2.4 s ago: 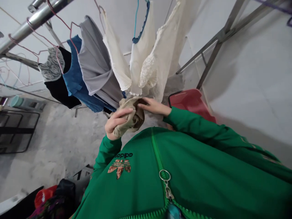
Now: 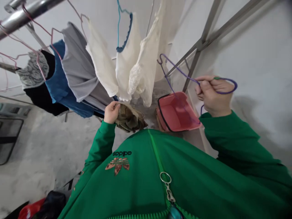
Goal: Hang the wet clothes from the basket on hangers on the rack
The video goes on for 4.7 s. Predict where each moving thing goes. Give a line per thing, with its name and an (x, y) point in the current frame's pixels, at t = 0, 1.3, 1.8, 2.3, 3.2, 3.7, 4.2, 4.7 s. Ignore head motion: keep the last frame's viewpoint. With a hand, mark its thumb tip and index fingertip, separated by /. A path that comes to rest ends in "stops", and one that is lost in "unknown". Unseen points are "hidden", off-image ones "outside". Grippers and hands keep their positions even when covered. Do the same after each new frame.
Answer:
olive green garment: (129, 118) (133, 121) (130, 120) (129, 122) (134, 116) (136, 116) (135, 115) (138, 115)
purple wire hanger: (186, 90) (139, 106) (144, 105) (128, 107) (129, 105) (130, 104) (126, 104) (131, 105)
left hand: (119, 105)/(120, 106) (125, 111)/(125, 110) (124, 114)/(125, 112) (110, 117)/(112, 113) (114, 109)/(116, 106) (116, 107)/(118, 105) (111, 108)/(115, 103) (122, 109)/(124, 105)
right hand: (200, 86)/(196, 82) (143, 107)/(143, 104) (131, 116)/(132, 107) (152, 112)/(151, 101) (163, 105)/(157, 100) (164, 105)/(158, 100) (165, 101)/(159, 98) (164, 102)/(160, 100)

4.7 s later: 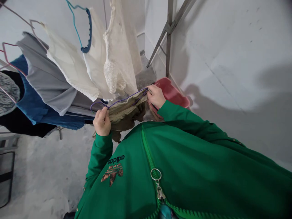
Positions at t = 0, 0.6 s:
right hand: (148, 93)/(144, 92) (149, 102)/(146, 100)

